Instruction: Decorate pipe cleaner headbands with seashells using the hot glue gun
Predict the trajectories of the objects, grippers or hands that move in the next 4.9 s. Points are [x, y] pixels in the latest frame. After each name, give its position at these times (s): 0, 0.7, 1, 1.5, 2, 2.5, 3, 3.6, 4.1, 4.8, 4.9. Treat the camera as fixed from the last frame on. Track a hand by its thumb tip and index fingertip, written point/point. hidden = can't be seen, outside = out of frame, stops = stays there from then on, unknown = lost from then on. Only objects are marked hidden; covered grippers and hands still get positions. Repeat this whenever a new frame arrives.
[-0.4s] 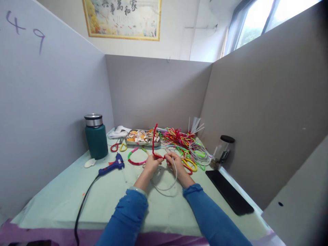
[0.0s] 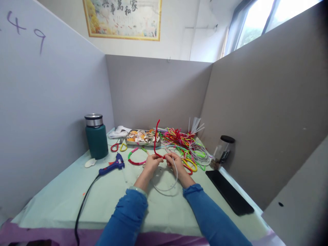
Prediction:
white plastic headband: [173, 186] [172, 187] [172, 187] [173, 188] [173, 187] [173, 185] [173, 184] [170, 179] [165, 173] [169, 173] [170, 174]
red pipe cleaner: [155, 144] [153, 146] [155, 146] [156, 145] [156, 148] [162, 143] [163, 147] [165, 153] [171, 151] [165, 147] [163, 147]

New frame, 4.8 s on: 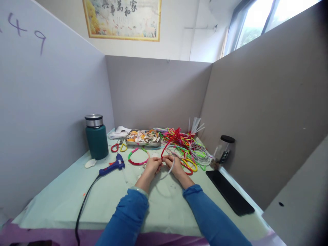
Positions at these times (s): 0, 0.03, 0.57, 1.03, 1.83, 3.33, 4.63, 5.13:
white plastic headband: [169, 173] [170, 174] [175, 185] [173, 183] [176, 186] [174, 187] [174, 184] [169, 178]
red pipe cleaner: [165, 148] [163, 147] [162, 147] [156, 145] [153, 147] [154, 148] [162, 150] [168, 151]

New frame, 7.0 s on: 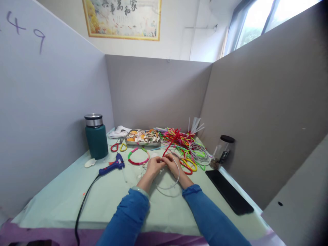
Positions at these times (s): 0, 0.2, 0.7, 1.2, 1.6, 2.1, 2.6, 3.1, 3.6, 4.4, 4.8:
white plastic headband: [174, 185] [174, 185] [173, 183] [171, 182] [172, 184] [176, 188] [175, 196] [176, 194] [176, 183] [174, 181] [174, 181]
red pipe cleaner: [167, 149] [167, 150] [163, 148] [159, 150] [158, 149] [157, 148] [162, 151] [171, 151] [172, 154] [171, 155] [170, 151]
left hand: [165, 162]/[164, 163] [165, 161]/[164, 163] [165, 159]/[163, 164] [164, 158]/[162, 162] [163, 159]/[162, 162] [164, 158]/[162, 162] [167, 162]/[164, 166] [168, 160]/[164, 161] [165, 157]/[162, 157] [162, 156]/[158, 159] [162, 158]/[159, 160]

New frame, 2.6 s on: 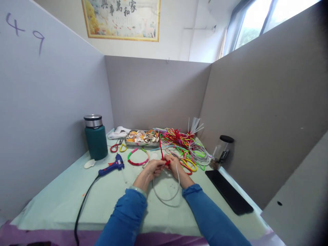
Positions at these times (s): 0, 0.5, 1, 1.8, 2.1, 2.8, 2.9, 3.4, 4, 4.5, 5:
white plastic headband: [174, 196] [176, 194] [176, 183] [174, 181] [174, 181] [174, 179] [174, 180] [173, 181] [169, 181] [174, 184] [173, 185]
red pipe cleaner: [161, 151] [171, 152] [172, 154] [170, 155] [170, 151] [169, 151] [164, 150] [154, 150] [158, 151] [150, 156] [150, 157]
left hand: [166, 163]/[163, 166] [167, 160]/[163, 162] [164, 157]/[161, 157] [162, 157]/[158, 160] [161, 158]/[159, 160] [163, 159]/[160, 160] [163, 161]/[161, 161] [163, 158]/[161, 161] [163, 157]/[161, 162] [163, 160]/[162, 160] [165, 160]/[162, 161]
right hand: [165, 154]/[164, 163] [165, 155]/[169, 161] [166, 155]/[167, 159] [164, 156]/[164, 162] [164, 156]/[165, 162] [163, 159]/[163, 161] [163, 159]/[162, 160] [162, 159]/[163, 156] [164, 158]/[164, 159] stops

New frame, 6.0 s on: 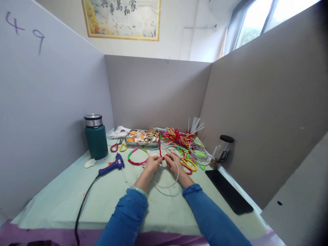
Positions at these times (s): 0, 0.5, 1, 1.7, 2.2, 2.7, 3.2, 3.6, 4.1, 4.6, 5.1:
white plastic headband: [174, 184] [170, 181] [173, 192] [176, 183] [173, 177] [173, 178] [175, 181] [173, 176] [174, 178] [173, 179] [171, 182]
red pipe cleaner: [160, 150] [159, 151] [167, 151] [171, 154] [171, 155] [171, 154] [166, 151] [168, 151] [160, 150] [156, 151] [157, 152]

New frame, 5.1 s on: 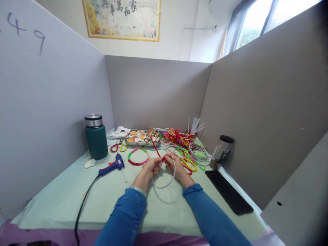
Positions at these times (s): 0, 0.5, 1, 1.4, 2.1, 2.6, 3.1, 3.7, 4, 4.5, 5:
white plastic headband: [171, 182] [172, 193] [175, 189] [175, 182] [171, 174] [175, 181] [172, 180] [173, 180] [170, 178] [168, 175] [169, 175]
red pipe cleaner: [157, 152] [164, 154] [170, 155] [170, 155] [170, 155] [172, 155] [169, 156] [169, 154] [164, 151] [157, 152] [160, 151]
right hand: [166, 155]/[165, 158] [165, 155]/[164, 160] [166, 155]/[169, 160] [165, 157]/[167, 160] [163, 158]/[168, 165] [164, 156]/[166, 163] [163, 158]/[162, 161] [169, 153]/[167, 154] [170, 152]/[169, 157] [164, 158]/[165, 159] unknown

